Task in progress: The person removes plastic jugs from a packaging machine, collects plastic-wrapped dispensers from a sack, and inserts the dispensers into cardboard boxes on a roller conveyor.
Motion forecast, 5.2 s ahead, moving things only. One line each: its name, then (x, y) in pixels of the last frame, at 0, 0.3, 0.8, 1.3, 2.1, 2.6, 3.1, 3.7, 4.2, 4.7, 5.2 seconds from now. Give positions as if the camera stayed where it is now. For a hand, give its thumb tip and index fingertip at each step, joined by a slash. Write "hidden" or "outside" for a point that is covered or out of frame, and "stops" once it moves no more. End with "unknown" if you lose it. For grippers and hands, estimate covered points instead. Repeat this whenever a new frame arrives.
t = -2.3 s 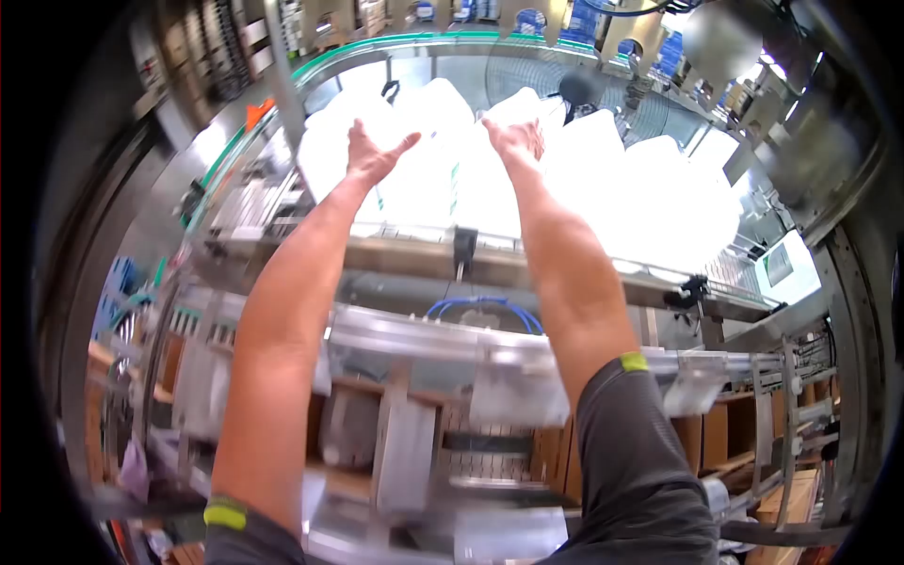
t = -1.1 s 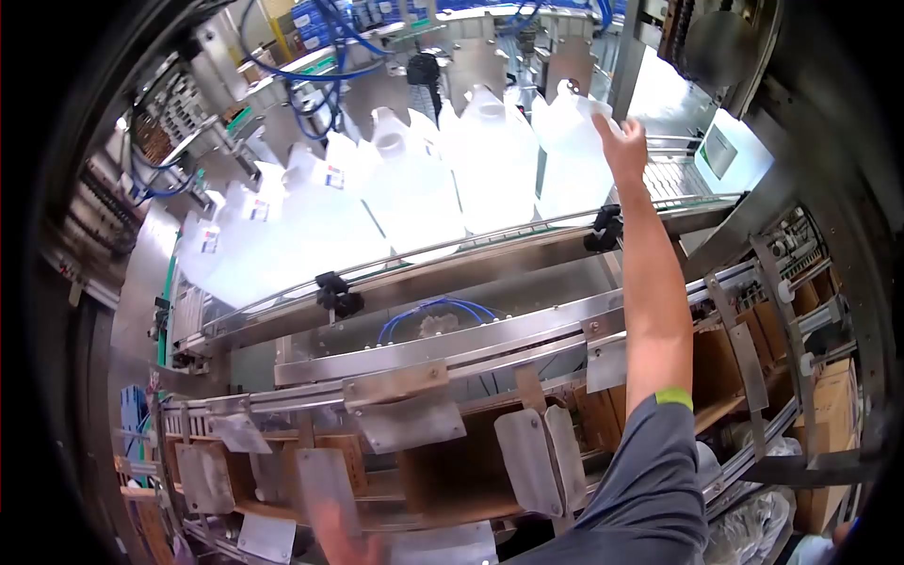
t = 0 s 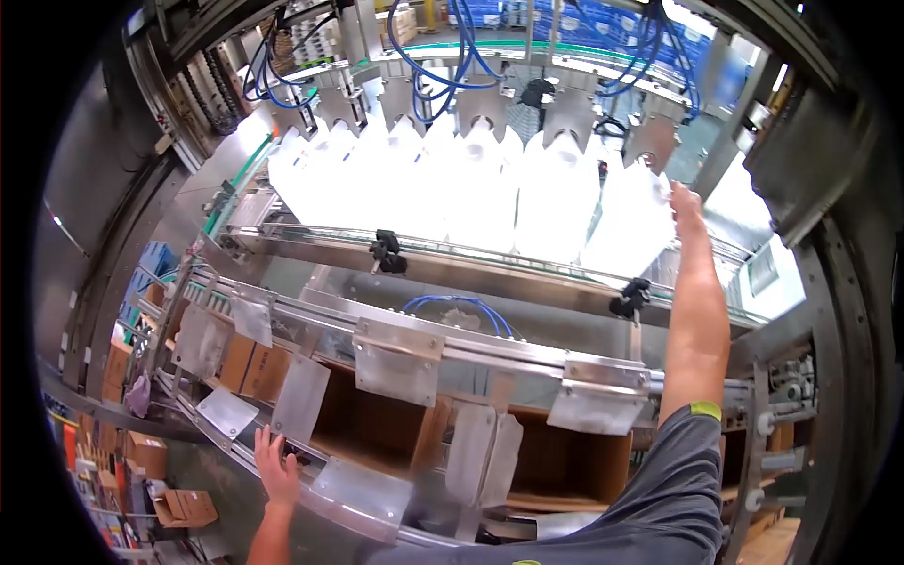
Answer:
white plastic jug: (629, 226) (632, 220) (638, 287) outside outside stops
left hand: (293, 454)/(279, 439) (292, 449)/(282, 432) (332, 503)/(320, 483) (332, 503)/(332, 492) outside outside outside (300, 552)/(303, 551) outside outside (482, 564)/(478, 550)
right hand: (671, 182)/(668, 193) (676, 169)/(661, 169) (689, 267)/(686, 265) outside outside (472, 499)/(478, 492) (413, 508)/(423, 497) outside outside outside outside

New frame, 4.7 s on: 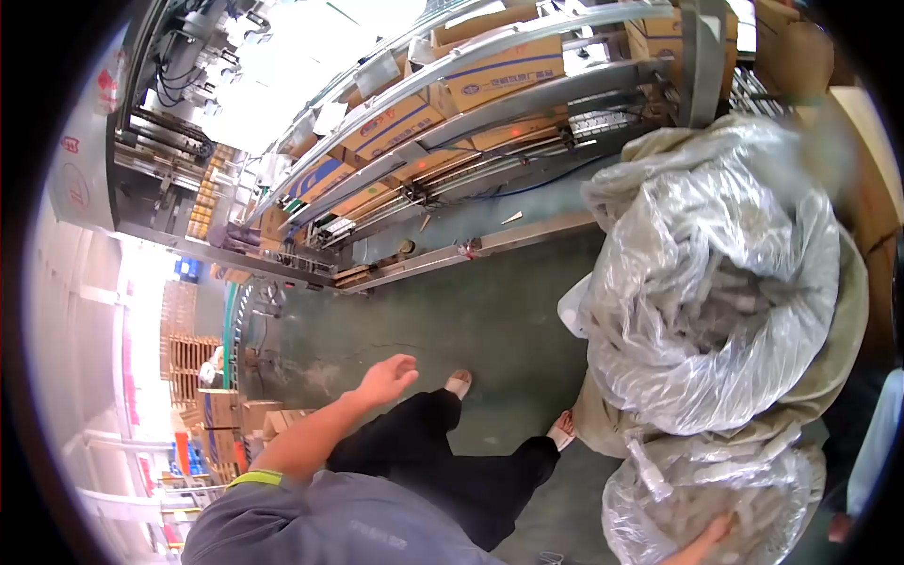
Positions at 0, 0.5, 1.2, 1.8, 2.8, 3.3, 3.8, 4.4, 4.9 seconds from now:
bunch of plastic-wrapped dispensers: hidden hidden hidden hidden hidden hidden outside (208, 393) (186, 368)
open cardboard box: (501, 64) (501, 64) (517, 46) (509, 66) stops
left hand: (413, 374)/(410, 361) (452, 135)/(437, 118) (415, 63)/(429, 52) (390, 359)/(390, 366) (351, 442)/(350, 445) (368, 431)/(370, 434) (349, 415)/(355, 416) (200, 409)/(201, 374) (177, 385)/(179, 364)
right hand: (726, 508)/(737, 515) (550, 122)/(558, 109) (586, 52)/(584, 54) (535, 131)/(541, 127) (713, 503)/(727, 515) (690, 492)/(706, 504) outside (213, 396)/(222, 394) (193, 370)/(200, 375)

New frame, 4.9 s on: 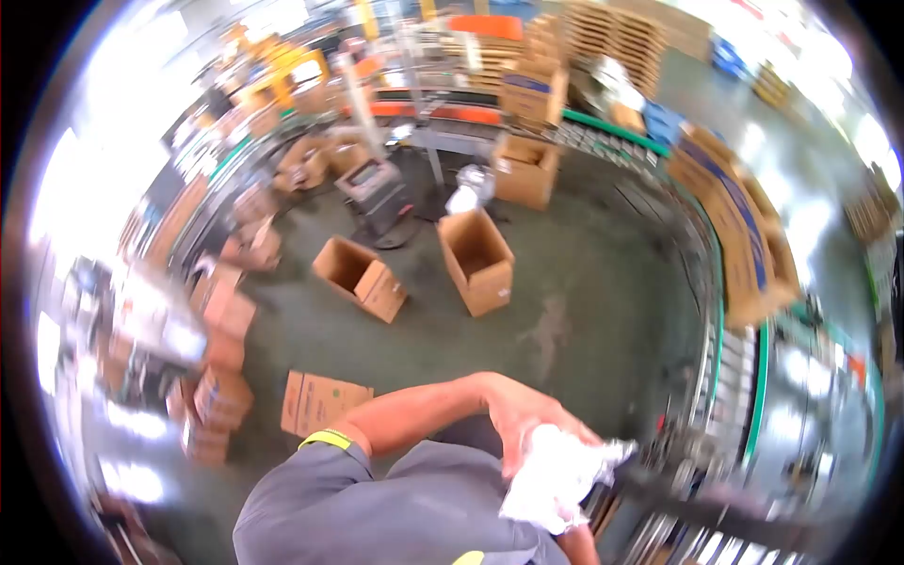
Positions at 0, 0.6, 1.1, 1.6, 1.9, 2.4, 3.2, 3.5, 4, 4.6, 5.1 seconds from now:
bunch of plastic-wrapped dispensers: (558, 477) (658, 183) (667, 110) (648, 80) (643, 75) (656, 75) (670, 83) (662, 83) (655, 89) (679, 100) (692, 111)
plastic-wrapped dispenser: hidden hidden (713, 125) (667, 120) (659, 104) (638, 98) stops
plastic-wrapped dispenser: hidden hidden hidden hidden hidden hidden (670, 64) (681, 113) stops
plastic-wrapped dispenser: hidden hidden hidden hidden hidden hidden hidden hidden hidden (703, 123) (718, 159)
left hand: (500, 482)/(582, 466) (630, 160)/(663, 171) (662, 103)/(668, 115) (645, 73)/(653, 85) (638, 68)/(646, 80) (654, 68)/(657, 80) (668, 80)/(669, 85) (663, 82)/(662, 86) (660, 87)/(655, 92) (684, 101)/(677, 102) (697, 111)/(692, 112)
right hand: (557, 449)/(546, 434) (679, 203)/(664, 198) (715, 154)/(715, 160) (667, 140)/(669, 142) (654, 131)/(657, 131) (672, 144)/(674, 145) (690, 109)/(688, 106) (684, 147)/(687, 152) (689, 156)/(692, 157) (704, 121)/(706, 128) (705, 165)/(707, 168)

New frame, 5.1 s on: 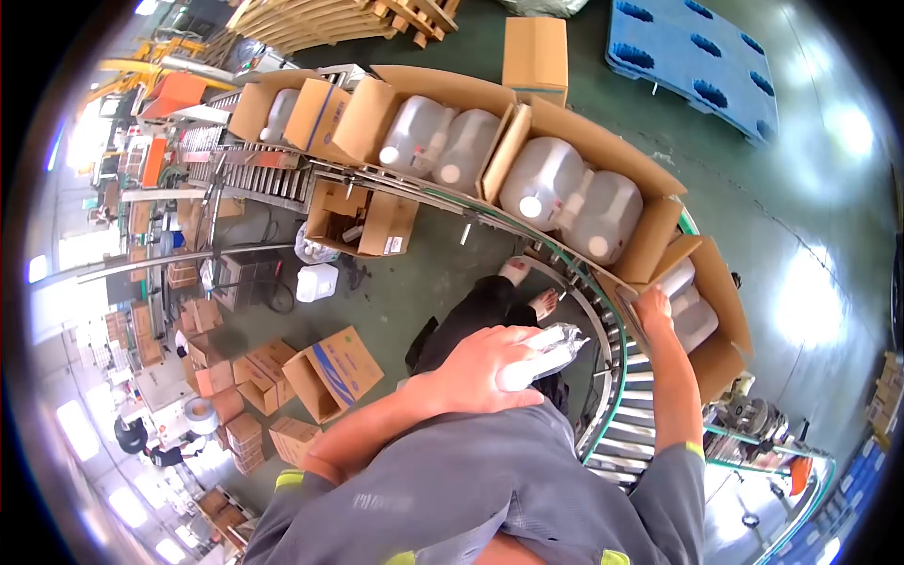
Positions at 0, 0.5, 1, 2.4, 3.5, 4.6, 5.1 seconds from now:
bunch of plastic-wrapped dispensers: (542, 357) (579, 343) (595, 406) hidden outside outside outside
plastic-wrapped dispenser: (681, 301) (672, 284) (672, 284) hidden hidden hidden hidden
open cardboard box: (688, 318) (683, 292) (681, 288) hidden hidden hidden hidden
left hand: (538, 403)/(542, 353) (572, 379)/(580, 340) (580, 439)/(588, 419) outside outside outside outside
right hand: (640, 299)/(651, 296) (664, 338)/(675, 333) (695, 368)/(686, 370) outside outside outside (335, 564)/(331, 564)

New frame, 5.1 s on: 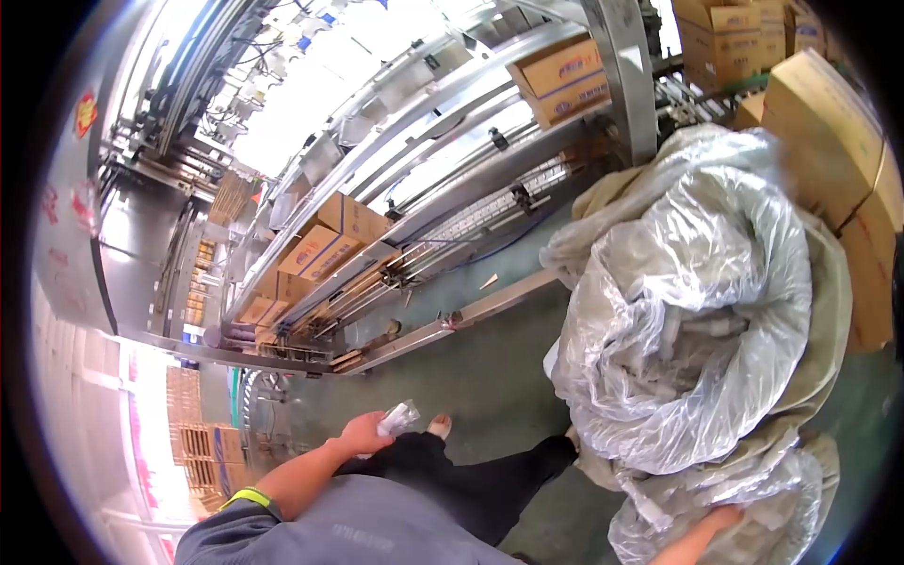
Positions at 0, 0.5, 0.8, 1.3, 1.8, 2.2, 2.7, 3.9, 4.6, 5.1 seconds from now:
white plastic jug: hidden hidden hidden hidden hidden hidden hidden outside outside (482, 432)
bunch of plastic-wrapped dispensers: (397, 421) (350, 381) (286, 372) (242, 371) (222, 353) (273, 287) (313, 175) (316, 172) (397, 151) (335, 375)
left hand: (392, 440)/(387, 425) (351, 402)/(355, 389) (274, 380)/(299, 367) (212, 402)/(220, 375) (226, 376)/(239, 363) (238, 284)/(247, 289) (344, 169)/(326, 165) (337, 161)/(325, 162) (404, 164)/(400, 144) (346, 377)/(343, 377)
right hand: (741, 499)/(754, 507) outside (315, 397)/(340, 403) (261, 382)/(274, 381) (227, 298)/(221, 284) (306, 301)/(316, 284) outside outside unknown

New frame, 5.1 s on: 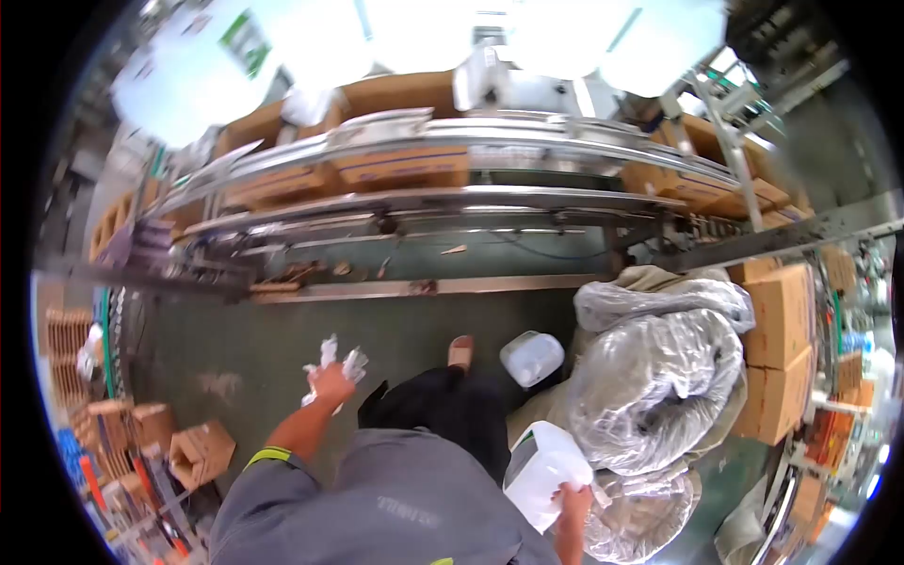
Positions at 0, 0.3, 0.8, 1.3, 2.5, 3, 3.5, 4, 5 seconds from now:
white plastic jug: (547, 473) (478, 477) (383, 478) (205, 378) (132, 223) hidden hidden hidden hidden
bunch of plastic-wrapped dispensers: (333, 371) (286, 478) (242, 484) (170, 461) (80, 316) (69, 308) (74, 341) (73, 337) (67, 306)
plastic-wrapped dispenser: hidden hidden hidden hidden hidden (55, 300) (75, 305) stops
left hand: (353, 380)/(341, 373) (297, 476)/(289, 476) (241, 476)/(241, 475) (168, 455)/(171, 461) (81, 313)/(82, 316) (68, 303)/(70, 302) (72, 338)/(74, 338) (71, 333)/(73, 333) (67, 308)/(67, 306)
right hand: (561, 484)/(567, 481) (469, 495)/(480, 497) (375, 494)/(390, 493) (206, 394)/(215, 387) (128, 206)/(135, 204) (77, 294)/(78, 293) (93, 297)/(94, 293) (97, 286)/(97, 283) (99, 266)/(102, 260)

